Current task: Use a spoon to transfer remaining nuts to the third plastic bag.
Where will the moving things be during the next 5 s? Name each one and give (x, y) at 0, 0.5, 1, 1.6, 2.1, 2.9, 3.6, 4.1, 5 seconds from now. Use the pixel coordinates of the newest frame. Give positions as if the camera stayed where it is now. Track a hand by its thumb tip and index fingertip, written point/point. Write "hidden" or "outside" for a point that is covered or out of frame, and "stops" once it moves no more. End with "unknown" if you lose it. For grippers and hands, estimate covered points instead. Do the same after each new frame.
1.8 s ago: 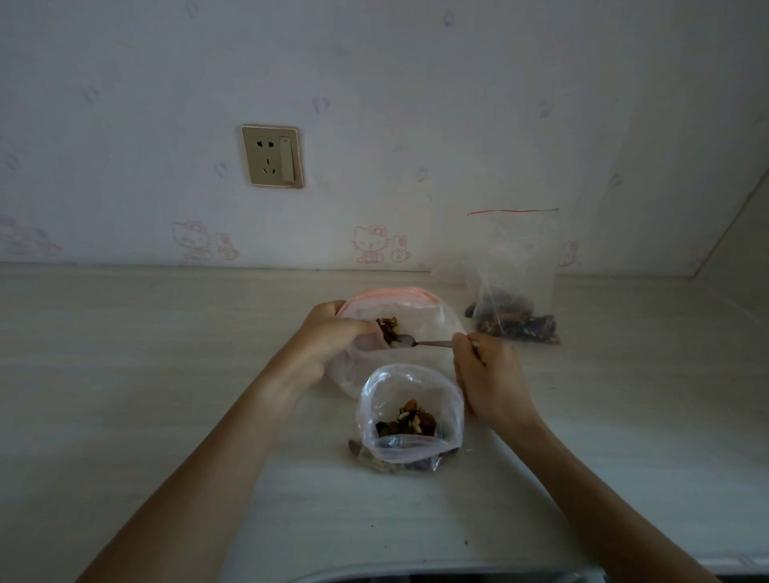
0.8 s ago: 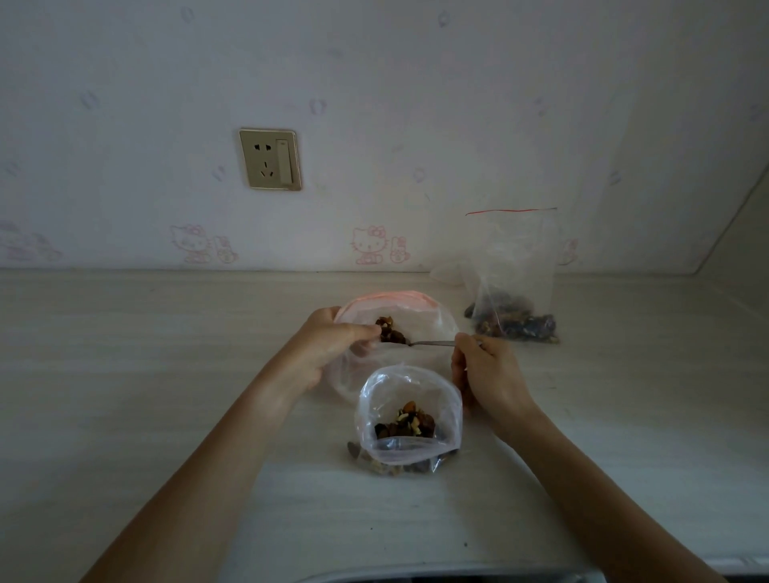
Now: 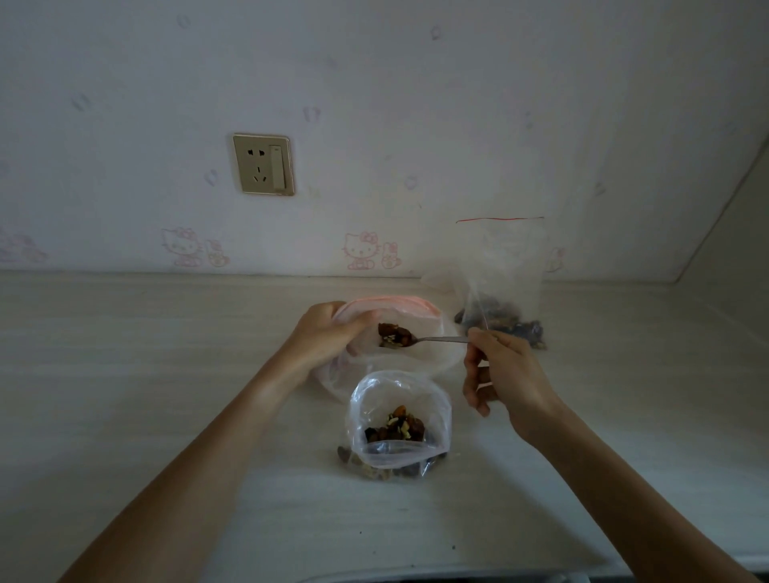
metal spoon: (440, 339) (473, 354) (473, 418) (462, 341) (437, 325) (432, 336) (434, 340) (441, 338) (478, 336)
left hand: (380, 309)/(372, 317) (364, 327)/(353, 318) (375, 373)/(375, 386) (354, 332)/(349, 339) (389, 327)/(368, 302) (362, 331)/(370, 335) (385, 337)/(390, 322) (369, 338)/(387, 320) (382, 325)/(376, 301)
right hand: (473, 334)/(471, 365) (522, 344)/(525, 393) (495, 427)/(513, 452) (507, 326)/(498, 372) (453, 316)/(455, 344) (446, 331)/(450, 359) (456, 331)/(452, 370) (467, 334)/(463, 361) (516, 322)/(522, 368)

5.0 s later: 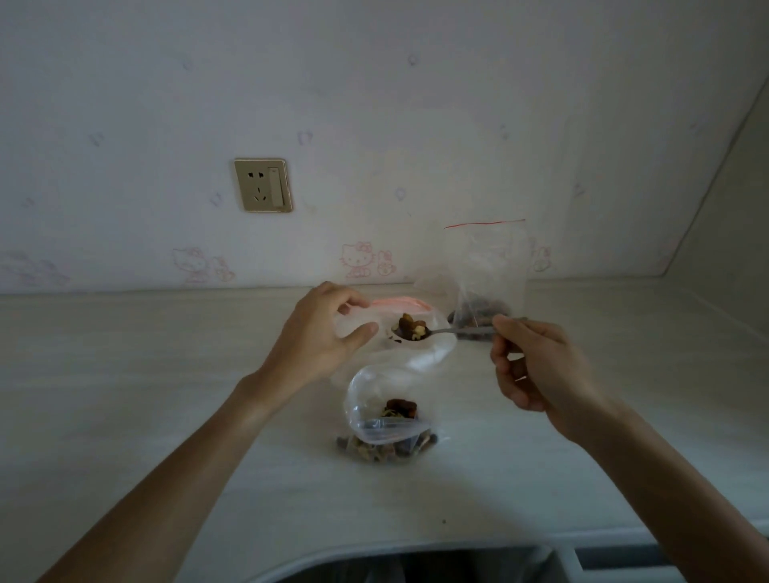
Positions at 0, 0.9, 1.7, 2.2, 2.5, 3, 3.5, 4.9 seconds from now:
metal spoon: (460, 331) (431, 377) (433, 334) (421, 347) (417, 351) (422, 340) (432, 348) (426, 341)
left hand: (374, 326)/(369, 304) (350, 350)/(342, 389) (394, 354)/(349, 326) (373, 363)/(356, 345) (381, 354)/(367, 341) (373, 364)/(367, 339) (367, 357)/(366, 336) (360, 349)/(363, 329)
right hand: (495, 316)/(499, 357) (475, 363)/(480, 403) (449, 318)/(446, 346) (439, 335)/(438, 364) (435, 343)/(433, 372) (450, 330)/(443, 361) (456, 336)/(445, 363) (457, 335)/(450, 368)

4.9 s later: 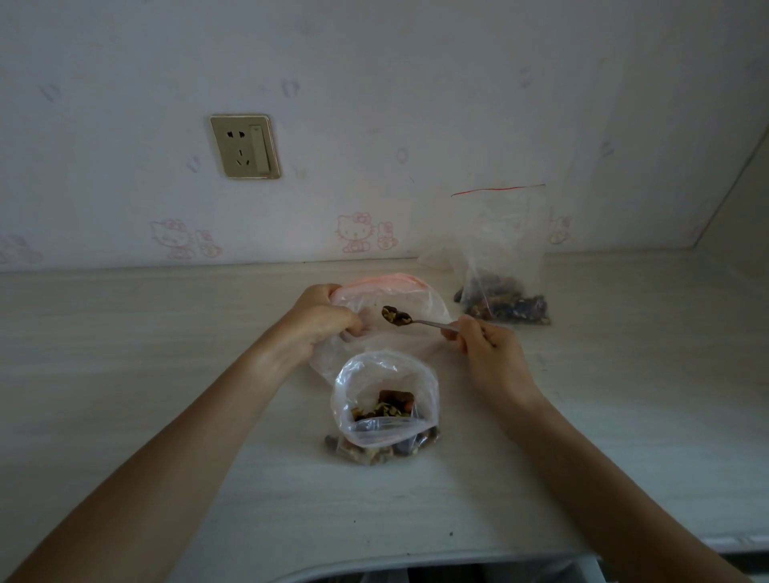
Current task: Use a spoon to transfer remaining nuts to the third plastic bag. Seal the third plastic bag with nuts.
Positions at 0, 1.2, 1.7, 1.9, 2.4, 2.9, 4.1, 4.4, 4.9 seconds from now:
metal spoon: (431, 323) hidden (452, 362) (426, 344) (405, 380) (410, 455) stops
clear zip bag of nuts: (384, 409) (386, 408) (384, 403) (384, 403) (384, 401) (380, 401) (365, 383) (381, 383) (375, 379)
open plastic bag with pink rim: (383, 319) (367, 354) stops
left hand: (357, 332)/(361, 309) (352, 367)/(361, 378) (349, 361)/(361, 373) (348, 363)/(360, 373) (321, 351)/(336, 398) (353, 408)/(363, 394) (332, 344)/(332, 358) (311, 363)/(296, 371) (330, 325)/(350, 342)
right hand: (466, 317)/(458, 354) (462, 405)/(478, 407) (497, 300)/(476, 347) (465, 299)/(463, 336) (451, 328)/(465, 377) (417, 387)/(410, 399) (387, 364)/(387, 364) (427, 346)/(440, 352) (422, 326)/(393, 351)

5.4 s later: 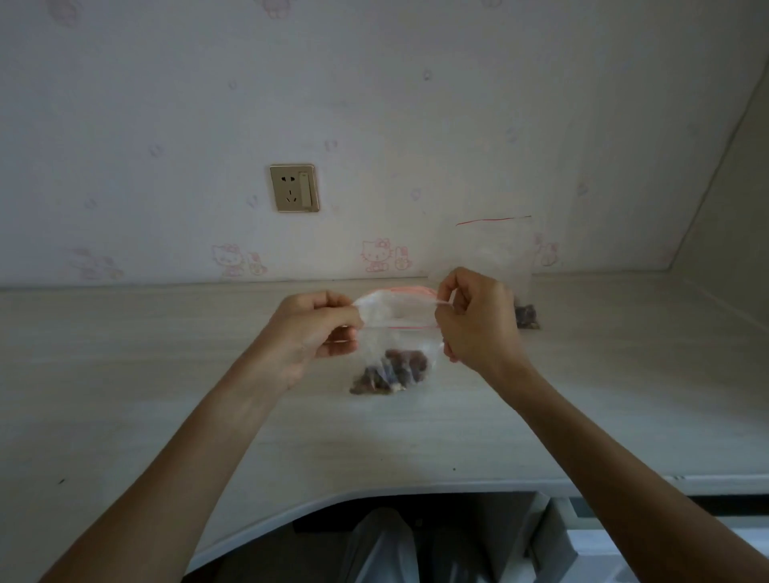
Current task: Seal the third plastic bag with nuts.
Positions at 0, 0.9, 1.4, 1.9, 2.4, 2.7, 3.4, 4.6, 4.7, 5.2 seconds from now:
left hand: (364, 327)/(358, 314) (380, 323)/(366, 303) (396, 312)/(379, 314) (355, 311)/(372, 303) (397, 303)/(395, 283) (362, 296)/(372, 283) (325, 298)/(354, 301) (356, 295)/(323, 283) (357, 290)/(322, 279) (371, 352)/(372, 339)
right hand: (452, 311)/(442, 306) (425, 315)/(428, 308) (406, 325)/(410, 316) (412, 298)/(418, 290) (403, 294)/(412, 288) (427, 273)/(420, 265) (433, 331)/(397, 308) (434, 293)/(450, 277) (434, 291)/(452, 279) (419, 311)/(419, 298)

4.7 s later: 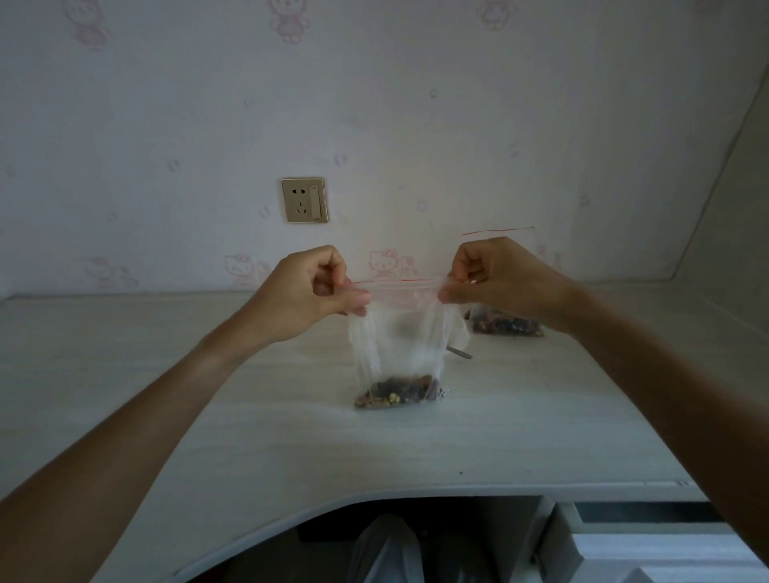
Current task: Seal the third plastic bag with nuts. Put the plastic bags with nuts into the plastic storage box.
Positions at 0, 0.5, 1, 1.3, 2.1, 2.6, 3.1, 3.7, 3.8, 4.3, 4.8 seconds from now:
clear zip bag of nuts: (400, 345) (401, 353) (417, 336) (522, 282) (503, 297) stops
left hand: (368, 299)/(334, 288) (381, 358)/(381, 346) (378, 328)/(402, 335) (438, 396)/(446, 384) (437, 403)/(447, 391) (326, 364)/(342, 360) outside unknown
right hand: (441, 300)/(459, 288) (426, 319)/(427, 307) (444, 335)/(433, 353) (539, 287)/(527, 302) (532, 294)/(548, 298) (528, 301)/(506, 301) (181, 340)/(169, 356) outside outside unknown

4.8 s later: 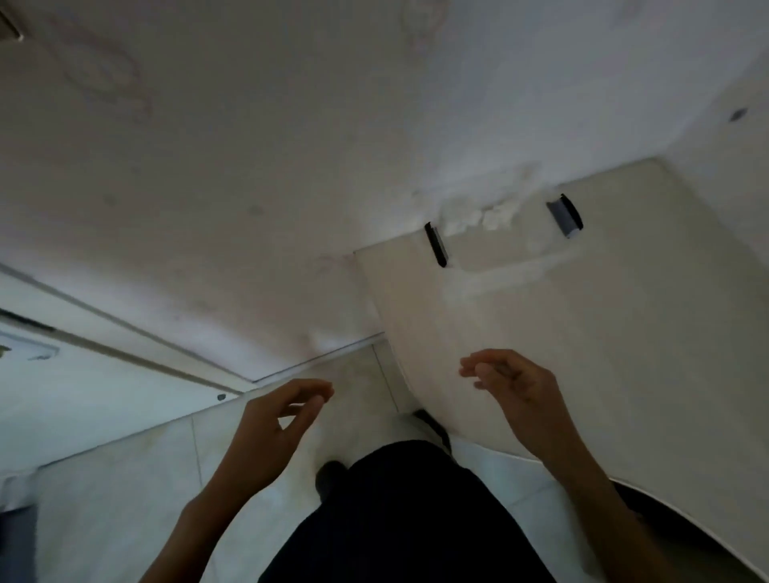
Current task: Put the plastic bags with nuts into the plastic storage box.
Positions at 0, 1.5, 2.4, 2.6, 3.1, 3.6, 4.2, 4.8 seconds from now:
clear storage box with black latches: (505, 243) (523, 226) outside outside outside outside outside outside
left hand: (317, 401)/(332, 391) (460, 203)/(459, 214) (721, 481)/(691, 483) outside/(751, 543) outside outside outside outside
right hand: (480, 367)/(473, 361) (608, 224)/(620, 221) outside outside outside outside outside outside

